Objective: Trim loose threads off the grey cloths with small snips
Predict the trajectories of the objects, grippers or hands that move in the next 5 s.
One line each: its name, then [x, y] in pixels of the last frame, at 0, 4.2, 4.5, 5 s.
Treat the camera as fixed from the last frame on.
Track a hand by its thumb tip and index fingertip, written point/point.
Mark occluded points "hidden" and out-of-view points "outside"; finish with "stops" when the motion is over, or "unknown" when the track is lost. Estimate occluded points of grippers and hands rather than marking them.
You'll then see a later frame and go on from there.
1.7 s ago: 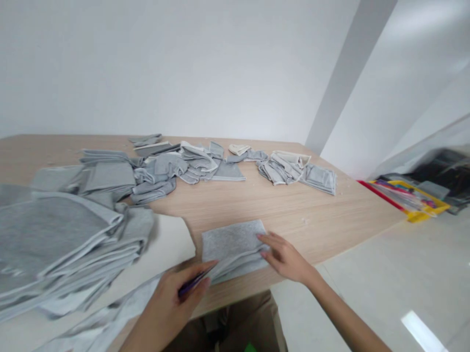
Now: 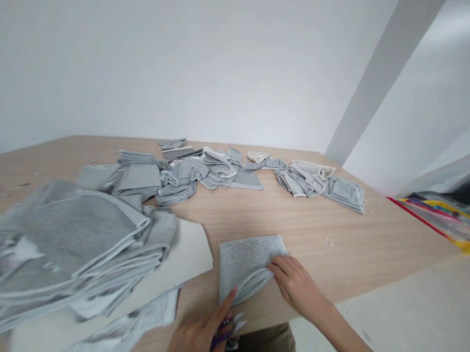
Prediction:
folded grey cloth: [251, 266] [111, 211] stops
grey cloth with curled white edges: [218, 163] [220, 126] [226, 248] [281, 257]
right hand: [279, 276]/[264, 267] [227, 94]/[232, 109] [242, 179]/[244, 194] [300, 239]/[304, 246]

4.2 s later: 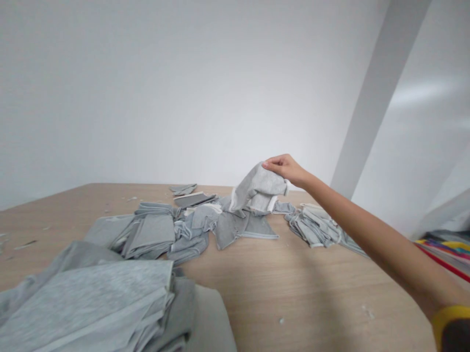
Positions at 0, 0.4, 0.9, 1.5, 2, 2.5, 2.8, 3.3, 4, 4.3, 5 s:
purple thread snips: hidden hidden hidden outside outside outside outside outside [261, 346] [262, 346] outside
grey cloth with curled white edges: [257, 191] [305, 343] [319, 336] [326, 337] [327, 334] [326, 336] [327, 336] [326, 335] [328, 343] [327, 343] [321, 340]
right hand: [262, 165]/[261, 173] [306, 258]/[300, 268] [337, 307]/[344, 318] outside/[367, 334] outside outside outside outside outside/[281, 343] outside outside

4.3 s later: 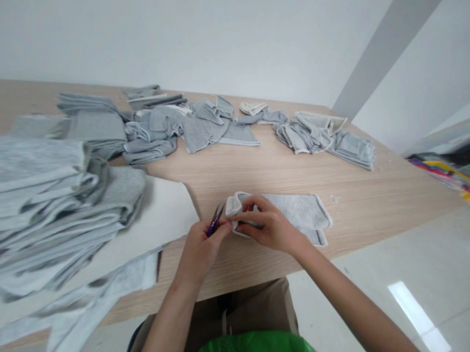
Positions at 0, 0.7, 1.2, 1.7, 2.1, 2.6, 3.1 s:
purple thread snips: [215, 220] [211, 226] [223, 232] [218, 230] [213, 231] [211, 231] [210, 237]
right hand: [240, 229]/[233, 225] [236, 224]/[228, 225] [234, 221]/[232, 223] [235, 223]/[233, 227] [236, 223]/[236, 228] [235, 232]/[233, 225] [236, 228]/[232, 226]

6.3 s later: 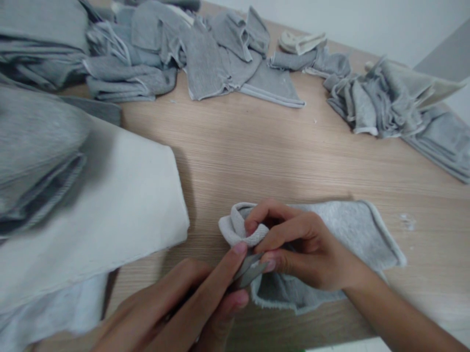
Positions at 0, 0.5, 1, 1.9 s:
purple thread snips: hidden [242, 271] [243, 270] [227, 274]

